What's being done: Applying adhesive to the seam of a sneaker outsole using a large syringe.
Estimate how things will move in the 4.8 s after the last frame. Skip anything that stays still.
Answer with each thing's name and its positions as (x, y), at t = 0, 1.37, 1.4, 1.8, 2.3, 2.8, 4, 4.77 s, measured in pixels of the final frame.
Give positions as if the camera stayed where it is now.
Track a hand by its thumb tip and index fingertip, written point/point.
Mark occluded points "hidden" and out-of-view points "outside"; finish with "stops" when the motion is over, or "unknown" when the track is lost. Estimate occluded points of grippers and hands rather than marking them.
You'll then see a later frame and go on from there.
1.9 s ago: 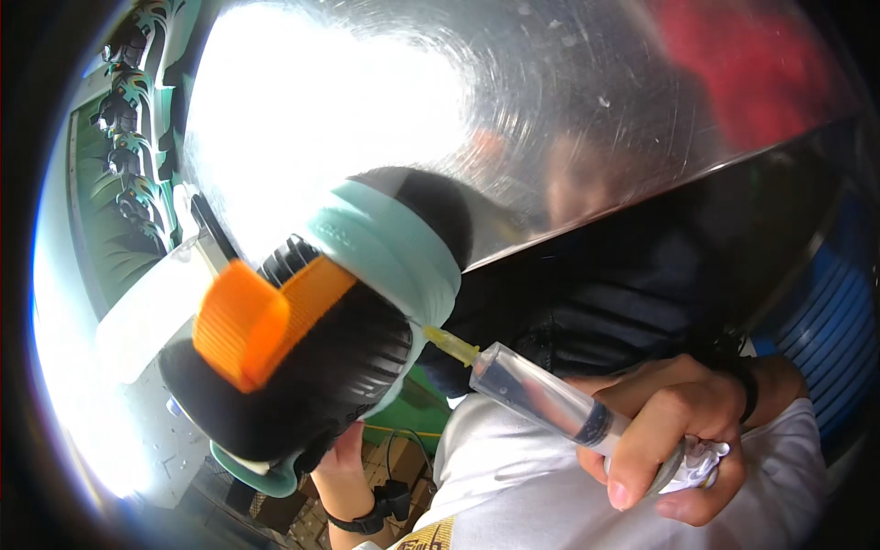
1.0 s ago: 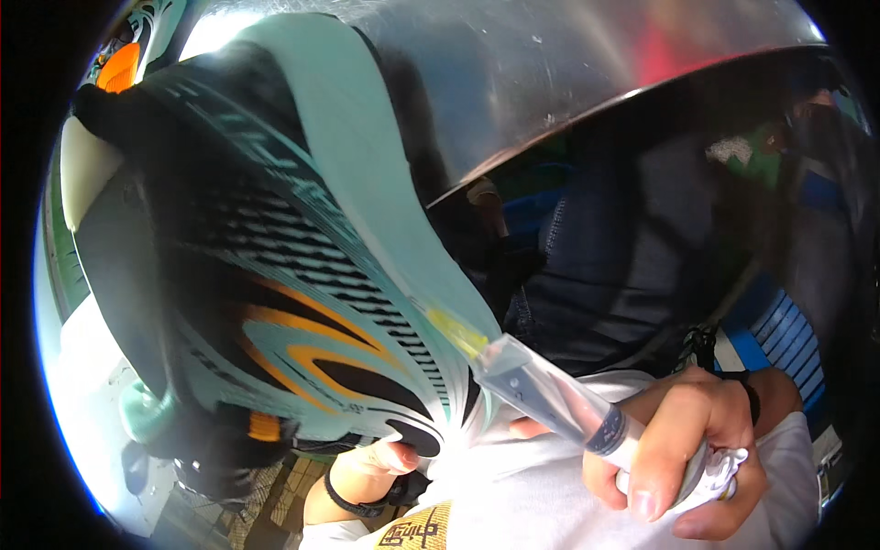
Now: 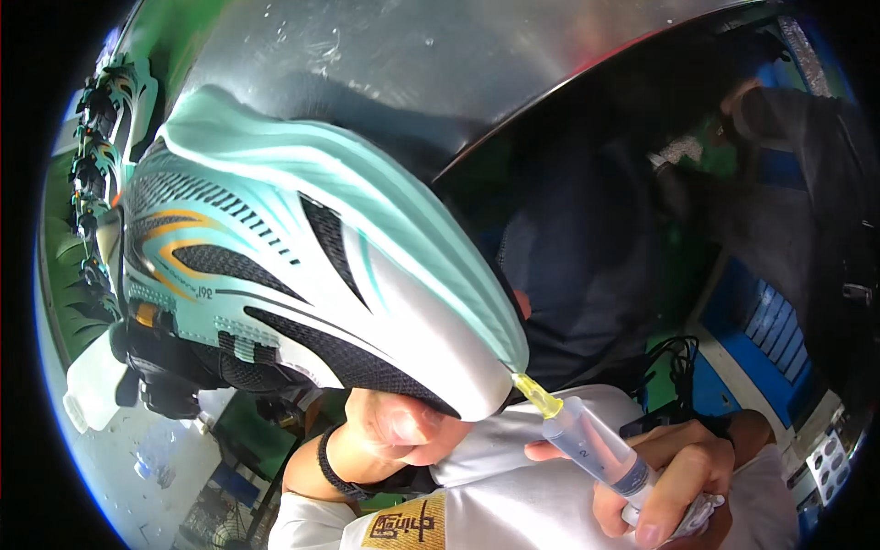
large syringe with yellow needle: (616, 465) (497, 486) (499, 489) (637, 436) (235, 184) (172, 202) (345, 46) (242, 542)
teal, black and white sneaker: (316, 261) (241, 216) (239, 215) (224, 279) (248, 297) (224, 303) (112, 86) (112, 86)
white tissue: hidden hidden hidden hidden hidden hidden (89, 321) (114, 418)
left hand: (399, 438)/(460, 257) (150, 339)/(194, 182) (145, 338)/(192, 179) (245, 467)/(378, 310) (336, 457)/(378, 339) (336, 515)/(401, 406) (74, 201)/(100, 183) (102, 435)/(91, 425)
right hand: outside/(651, 540) (469, 549)/outside (470, 549)/outside (565, 547)/outside (338, 460)/(223, 231) (270, 476)/(146, 219) (383, 269)/(343, 96) outside

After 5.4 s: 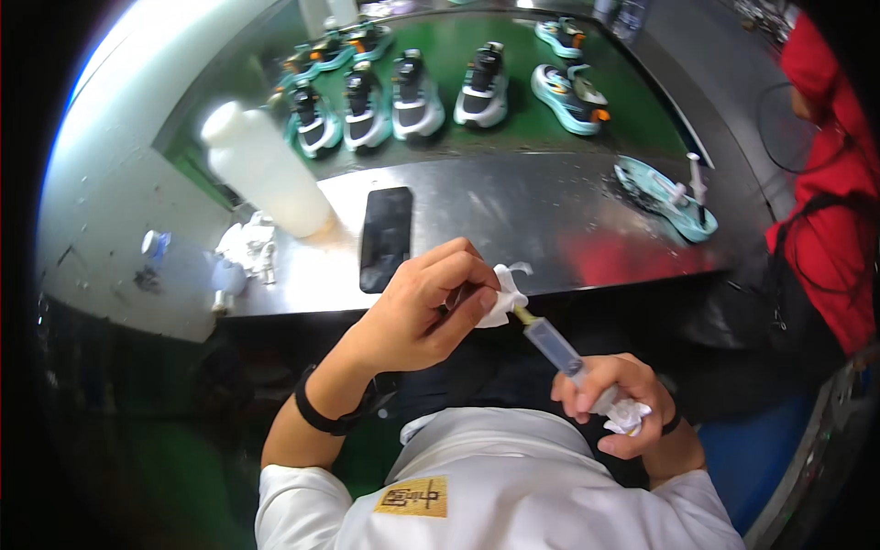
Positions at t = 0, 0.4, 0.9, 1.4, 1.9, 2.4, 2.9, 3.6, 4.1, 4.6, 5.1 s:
large syringe with yellow needle: (575, 368) (609, 253) (590, 211) (626, 246) (655, 245) (684, 255) (701, 262) (693, 245) (690, 270) (683, 285) (645, 261)
teal, black and white sneaker: (569, 99) (569, 99) (569, 99) (569, 99) (569, 99) (570, 101) (525, 136) (563, 215) (638, 181) (639, 186) (582, 182)
white tissue: (503, 294) (326, 244) (326, 244) (326, 244) (326, 244) hidden hidden hidden hidden hidden hidden
left hand: (483, 293)/(485, 291) (301, 260)/(298, 248) (452, 265)/(459, 257) (629, 326)/(639, 288) (601, 232)/(603, 221) (588, 105)/(576, 83) (525, 138)/(518, 121) (577, 110)/(564, 133) (622, 75)/(639, 165) (627, 76)/(639, 162) (581, 70)/(595, 128)
right hand: (601, 445)/(584, 404) (579, 295)/(594, 255) (542, 244)/(574, 207) (652, 308)/(625, 241) (640, 305)/(646, 245) (664, 302)/(675, 258) (691, 301)/(695, 266) (712, 312)/(696, 261) (731, 336)/(726, 288) (745, 334)/(711, 328) (685, 298)/(679, 271)

